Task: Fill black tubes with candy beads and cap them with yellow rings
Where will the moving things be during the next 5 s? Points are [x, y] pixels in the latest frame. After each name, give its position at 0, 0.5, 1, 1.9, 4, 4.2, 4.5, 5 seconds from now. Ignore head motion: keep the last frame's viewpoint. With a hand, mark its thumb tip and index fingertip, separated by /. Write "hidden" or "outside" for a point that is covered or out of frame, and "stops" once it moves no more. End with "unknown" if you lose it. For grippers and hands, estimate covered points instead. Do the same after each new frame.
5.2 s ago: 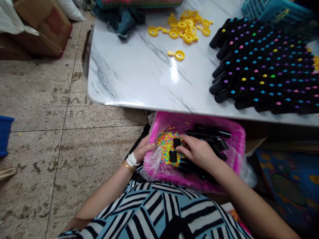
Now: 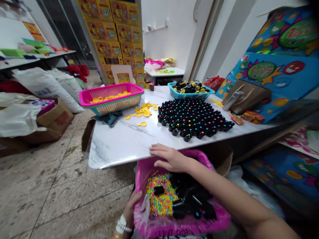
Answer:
pink plastic basket with bag liner: [178, 196] [179, 195] [180, 191] [179, 187] [171, 194] [173, 192] [171, 194] [174, 184]
black tube: [159, 191] [159, 191] [159, 191] [164, 189] [167, 136] [167, 136] [165, 132] hidden
left hand: [144, 191]/[145, 190] [146, 190]/[146, 187] [143, 190]/[142, 189] [150, 191]/[154, 182] [142, 189]/[142, 188] [141, 189]/[140, 189] [142, 187]/[144, 187] [142, 190]/[147, 182]
right hand: [156, 165]/[149, 153] [180, 162]/[172, 145] [163, 139]/[158, 129] [164, 194]/[160, 192] [170, 143]/[174, 146] [168, 143]/[170, 145] [165, 141]/[164, 136] [167, 184]/[166, 181]

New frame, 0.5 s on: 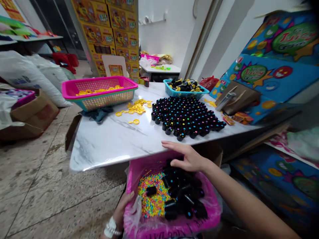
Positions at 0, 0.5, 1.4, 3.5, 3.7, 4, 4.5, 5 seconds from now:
pink plastic basket with bag liner: [171, 198] [172, 193] [172, 190] [163, 196] [165, 195] [163, 197] [166, 186] [167, 186]
black tube: [151, 191] [151, 191] [155, 191] [161, 136] [161, 136] [158, 132] hidden hidden
left hand: [137, 193]/[136, 190] [133, 193]/[133, 191] [141, 195]/[145, 185] [132, 192]/[132, 191] [131, 192]/[130, 191] [132, 190]/[134, 190] [132, 193]/[138, 184] [133, 193]/[140, 183]
right hand: [174, 164]/[166, 146] [156, 139]/[152, 128] [155, 197]/[151, 195] [163, 144]/[167, 147] [161, 143]/[164, 145] [159, 141]/[157, 136] [159, 186]/[158, 183] [160, 184]/[154, 181]

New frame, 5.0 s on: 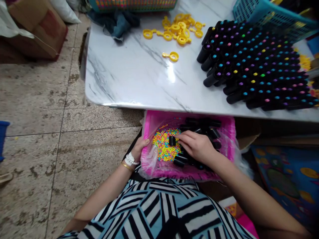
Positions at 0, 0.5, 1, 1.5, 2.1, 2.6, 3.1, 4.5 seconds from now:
black tube: [172, 141] [170, 147] [169, 153] [177, 146] [188, 137] [211, 95] [213, 84] [213, 84]
left hand: [150, 141]/[156, 134] [150, 142]/[156, 134] [150, 141]/[156, 134] [155, 138]/[159, 134] [156, 133]/[159, 131] [149, 130]/[147, 131] unknown
right hand: [179, 141]/[173, 137] [169, 149]/[163, 145] [167, 156]/[161, 151] [181, 148]/[175, 144] [195, 143]/[195, 132] [217, 96]/[224, 93] [208, 123]/[207, 116] [178, 151]/[175, 143]

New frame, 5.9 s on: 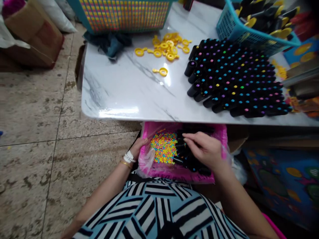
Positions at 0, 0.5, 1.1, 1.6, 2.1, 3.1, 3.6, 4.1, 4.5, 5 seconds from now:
pink plastic basket with bag liner: [183, 152] [185, 152] [183, 152] [176, 154] [184, 151] [183, 154] [178, 156] [183, 154] [183, 151] [183, 151]
black tube: hidden [163, 154] [178, 150] [200, 129] [166, 148] [174, 155] [204, 111] [202, 105] stops
black tube: hidden [169, 140] [169, 140] [169, 140] [169, 140] [169, 140] [169, 140] [169, 140] [164, 151] [162, 145]
left hand: [148, 140]/[153, 138] [148, 142]/[154, 139] [147, 142]/[154, 138] [146, 140]/[151, 139] [147, 142]/[154, 136] [145, 145]/[151, 141] [143, 143]/[149, 142] [145, 145]/[152, 139] stops
right hand: [188, 139]/[184, 135] [167, 155]/[162, 153] [180, 153]/[175, 147] [196, 134]/[207, 120] [170, 153]/[165, 146] [176, 158]/[174, 150] [204, 115]/[205, 114] [170, 149]/[170, 141] [162, 151]/[163, 141] [163, 149]/[162, 146]

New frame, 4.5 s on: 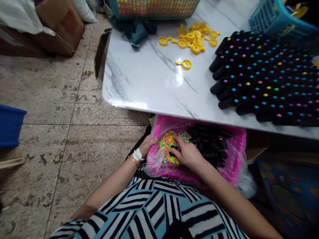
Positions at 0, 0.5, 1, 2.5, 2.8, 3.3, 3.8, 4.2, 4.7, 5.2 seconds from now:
pink plastic basket with bag liner: [196, 150] [197, 151] [195, 150] [196, 151] [196, 152] [197, 152] [193, 153] [190, 155] [192, 156] [194, 152]
black tube: [175, 147] [173, 142] [178, 146] [220, 100] [220, 100] [220, 100] [220, 100] hidden hidden hidden
black tube: hidden hidden hidden hidden [177, 156] [172, 157] [194, 148] [211, 95] stops
right hand: [173, 148]/[174, 138] [174, 145]/[173, 142] [179, 149]/[177, 142] [185, 162]/[181, 157] [177, 162]/[172, 150] [176, 156]/[170, 154] [194, 152]/[195, 143] [205, 121]/[203, 119] [205, 108]/[205, 105] [200, 143]/[199, 136]

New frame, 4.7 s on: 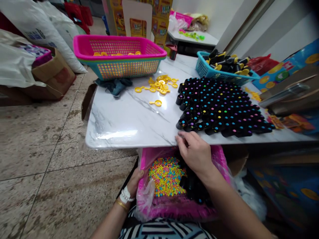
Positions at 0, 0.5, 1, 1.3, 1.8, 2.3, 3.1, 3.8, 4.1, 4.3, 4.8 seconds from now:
pink plastic basket with bag liner: [182, 183] [183, 177] [184, 176] [183, 178] [183, 180] [182, 182] [179, 179] [182, 181] [184, 181] [185, 179] hidden
black tube: hidden hidden hidden [172, 179] [186, 156] [174, 132] [169, 115] [179, 106] stops
left hand: [145, 169]/[153, 156] [146, 172]/[152, 165] [146, 172]/[153, 163] [144, 172]/[152, 161] [145, 170]/[152, 161] [144, 170]/[151, 161] [144, 169]/[148, 167] unknown
right hand: [179, 136]/[179, 132] [189, 166]/[186, 158] [161, 183]/[157, 180] [171, 181]/[165, 175] [184, 162]/[183, 153] [174, 139]/[177, 142] [160, 137]/[156, 120] [164, 141]/[159, 130] [186, 163]/[181, 159] [186, 168]/[185, 165] [182, 176]/[177, 175]

